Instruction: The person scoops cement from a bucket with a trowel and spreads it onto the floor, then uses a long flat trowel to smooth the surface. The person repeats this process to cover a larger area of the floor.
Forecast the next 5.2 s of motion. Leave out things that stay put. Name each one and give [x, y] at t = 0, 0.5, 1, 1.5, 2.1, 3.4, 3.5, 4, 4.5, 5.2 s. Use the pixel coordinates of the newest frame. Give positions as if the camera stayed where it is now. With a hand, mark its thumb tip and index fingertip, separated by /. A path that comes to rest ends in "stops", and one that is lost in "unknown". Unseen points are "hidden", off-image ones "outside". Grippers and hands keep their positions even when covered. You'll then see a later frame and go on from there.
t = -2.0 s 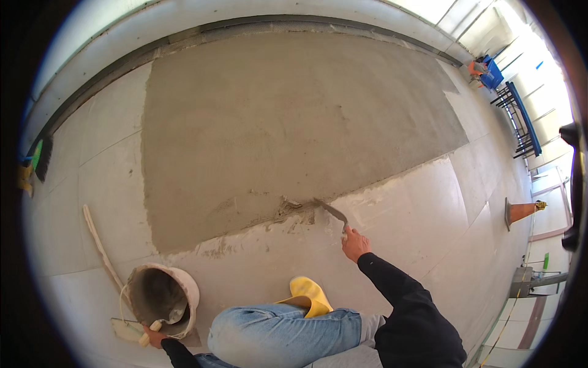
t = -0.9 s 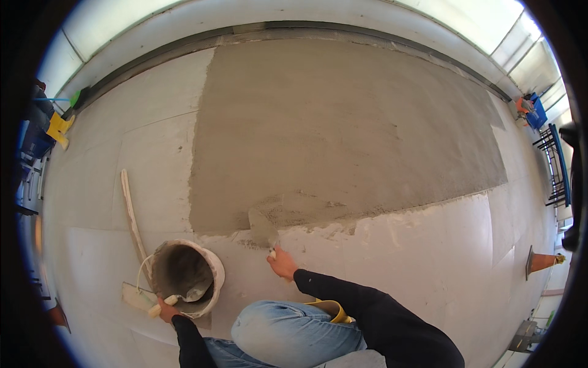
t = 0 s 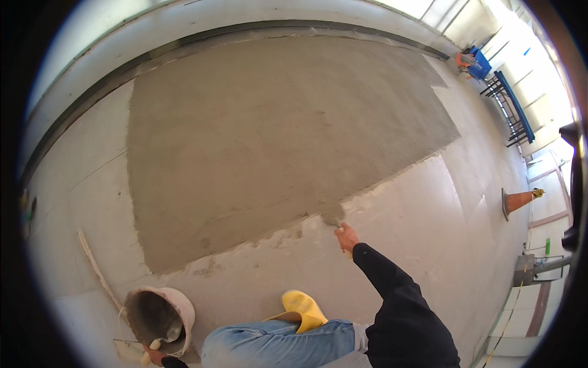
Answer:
pointed metal trowel with wooden handle: [334, 218] [255, 229] [290, 218] [206, 304] [272, 237] [378, 195] [386, 188] [364, 202] [367, 186] [340, 189]
white cement bucket: [159, 320] [162, 319] [169, 312] [181, 304] [160, 297] [161, 313] [163, 315] [166, 318] [165, 323] [165, 323]
long flat rectangular float: [140, 353] [145, 352] [140, 348] [123, 318] [124, 330] hidden hidden hidden hidden hidden
small scoop trowel with pale wooden handle: [163, 340] [162, 342] [163, 335] [164, 315] [151, 320] hidden hidden hidden [174, 353] [174, 353]
left hand: [140, 339]/[149, 348] [145, 344]/[154, 348] [152, 332]/[149, 339] [166, 311]/[147, 313] [132, 314]/[131, 316] [147, 333]/[150, 334] [148, 334]/[152, 335] [149, 336]/[154, 338] [152, 349]/[159, 351] [152, 353]/[156, 351]
right hand: [336, 231]/[340, 227] [258, 240]/[263, 228] [302, 243]/[306, 236] [218, 304]/[216, 294] [294, 254]/[295, 243] [386, 204]/[386, 205] [389, 198]/[390, 198] [377, 215]/[377, 212] [376, 203]/[379, 201] [350, 199]/[353, 196]

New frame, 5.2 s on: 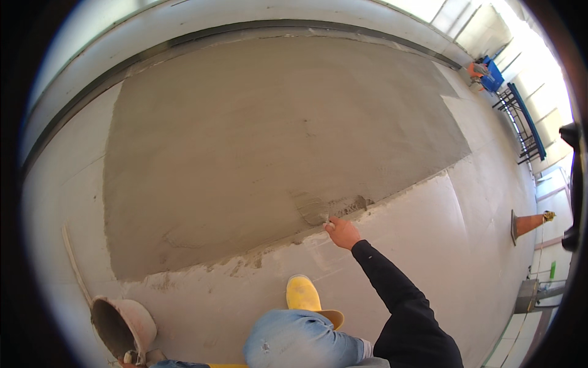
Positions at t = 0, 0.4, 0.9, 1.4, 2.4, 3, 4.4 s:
pointed metal trowel with wooden handle: [317, 213] [359, 211] [359, 221] [383, 211] [363, 201] [103, 366] [108, 346]
white cement bucket: [124, 328] [123, 322] [124, 315] [124, 313] [125, 328] stops
long flat rectangular float: hidden hidden hidden hidden hidden outside [82, 216]
left hand: [114, 352]/[120, 350] [111, 331]/[117, 331] [108, 316]/[113, 317] [107, 311]/[113, 312] [112, 340]/[117, 337] outside [99, 261]/[71, 237]
right hand: [326, 225]/[333, 221] [366, 226]/[369, 225] [368, 232]/[363, 242] [385, 222]/[387, 224] [368, 213]/[368, 221] [124, 331]/[125, 322] [112, 262]/[116, 246]

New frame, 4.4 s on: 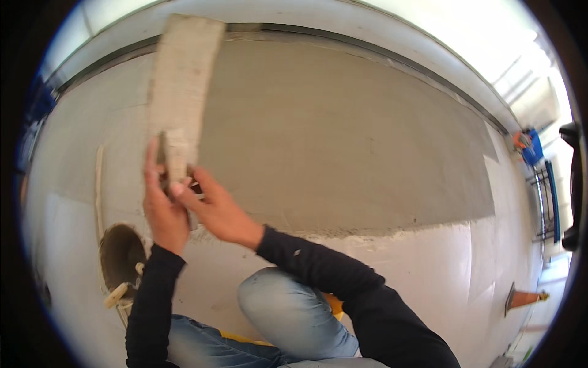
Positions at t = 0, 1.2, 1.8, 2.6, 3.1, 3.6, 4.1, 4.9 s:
long flat rectangular float: [180, 133] [345, 242] [336, 248] [377, 222] [326, 231] [354, 199] [272, 224] [229, 202]
left hand: [180, 182]/[155, 147] [142, 220]/[137, 202] [163, 204]/[163, 191] [179, 201]/[185, 189] [175, 193]/[182, 179] [175, 196]/[184, 182] [149, 199]/[148, 184] [153, 239]/[140, 221]
right hand: [194, 188]/[198, 177] [345, 251]/[354, 245] [338, 253]/[347, 246] [381, 228]/[388, 222] [334, 238]/[339, 231] [363, 207]/[370, 204] [279, 233]/[284, 222] [233, 210]/[242, 204]

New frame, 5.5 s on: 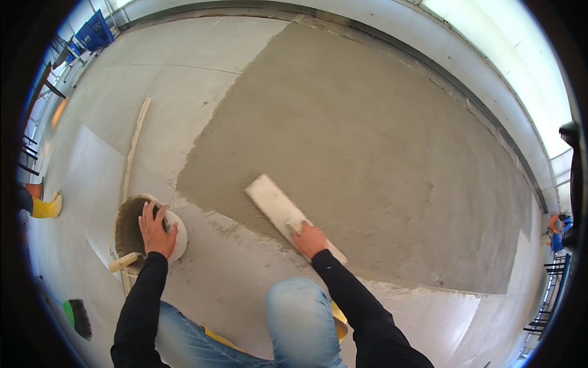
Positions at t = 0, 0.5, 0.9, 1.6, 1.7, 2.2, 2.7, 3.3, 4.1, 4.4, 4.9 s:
long flat rectangular float: [291, 221] [301, 215] [304, 206] [399, 245] [368, 249] [416, 264] [363, 254] [374, 257] [354, 229] [401, 236] [430, 294]
left hand: [173, 227]/[165, 207] [168, 226]/[161, 210] [166, 226]/[158, 211] [121, 268]/[113, 247] [140, 268]/[136, 245] [193, 228]/[198, 201] [206, 224]/[212, 197] [189, 243]/[194, 215] [193, 250]/[198, 225] [211, 230]/[216, 205] [205, 235]/[200, 210]
right hand: [294, 233]/[305, 228] [306, 230]/[317, 225] [305, 219]/[314, 216] [400, 258]/[406, 258] [374, 262]/[381, 259] [412, 265]/[417, 268] [367, 263]/[374, 260] [376, 267]/[383, 265] [354, 245]/[361, 244] [400, 245]/[406, 247] [431, 291]/[428, 297]

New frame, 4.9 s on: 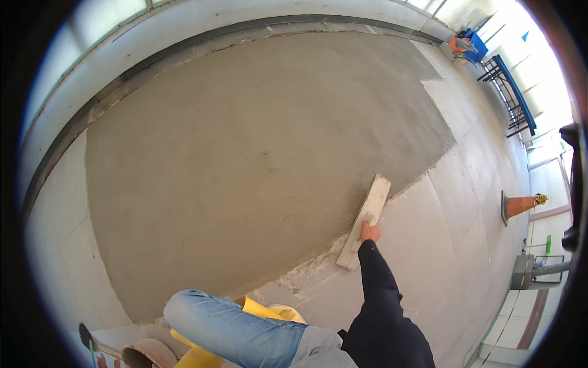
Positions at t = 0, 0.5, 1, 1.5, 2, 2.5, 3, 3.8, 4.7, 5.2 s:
long flat rectangular float: [365, 223] [348, 250] [294, 198] [266, 206] [268, 209] [216, 209] [217, 195] [275, 189] [289, 194] [273, 188]
left hand: [127, 365]/[117, 357] outside outside outside outside outside outside outside outside outside
right hand: [362, 221]/[367, 225] [353, 242]/[349, 246] [302, 193]/[296, 199] [268, 199]/[266, 205] [274, 202]/[270, 209] [220, 208]/[224, 214] [218, 192]/[222, 199] [283, 184]/[282, 193] [296, 194]/[293, 202] [278, 186]/[277, 191]

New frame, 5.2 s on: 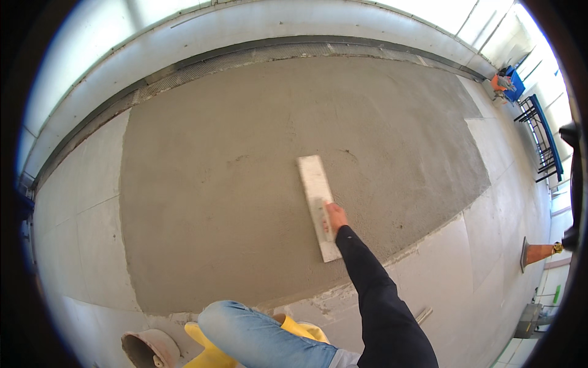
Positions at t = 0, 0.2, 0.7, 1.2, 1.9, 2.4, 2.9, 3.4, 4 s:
long flat rectangular float: [322, 208] [288, 244] [312, 226] [195, 241] [271, 177] [181, 275] [215, 216] [338, 186] [276, 170]
left hand: outside outside [207, 363]/[192, 348] [301, 318]/[295, 300] [298, 326]/[288, 309] [262, 324]/[246, 309] [274, 316]/[260, 299] [250, 257]/[246, 237] [206, 229]/[192, 206]
right hand: [327, 207]/[324, 212] [298, 244]/[302, 243] [316, 235]/[318, 238] [193, 243]/[200, 239] [270, 171]/[271, 177] [182, 277]/[189, 274] [215, 215]/[222, 218] [338, 185]/[335, 191] [276, 162]/[279, 167]

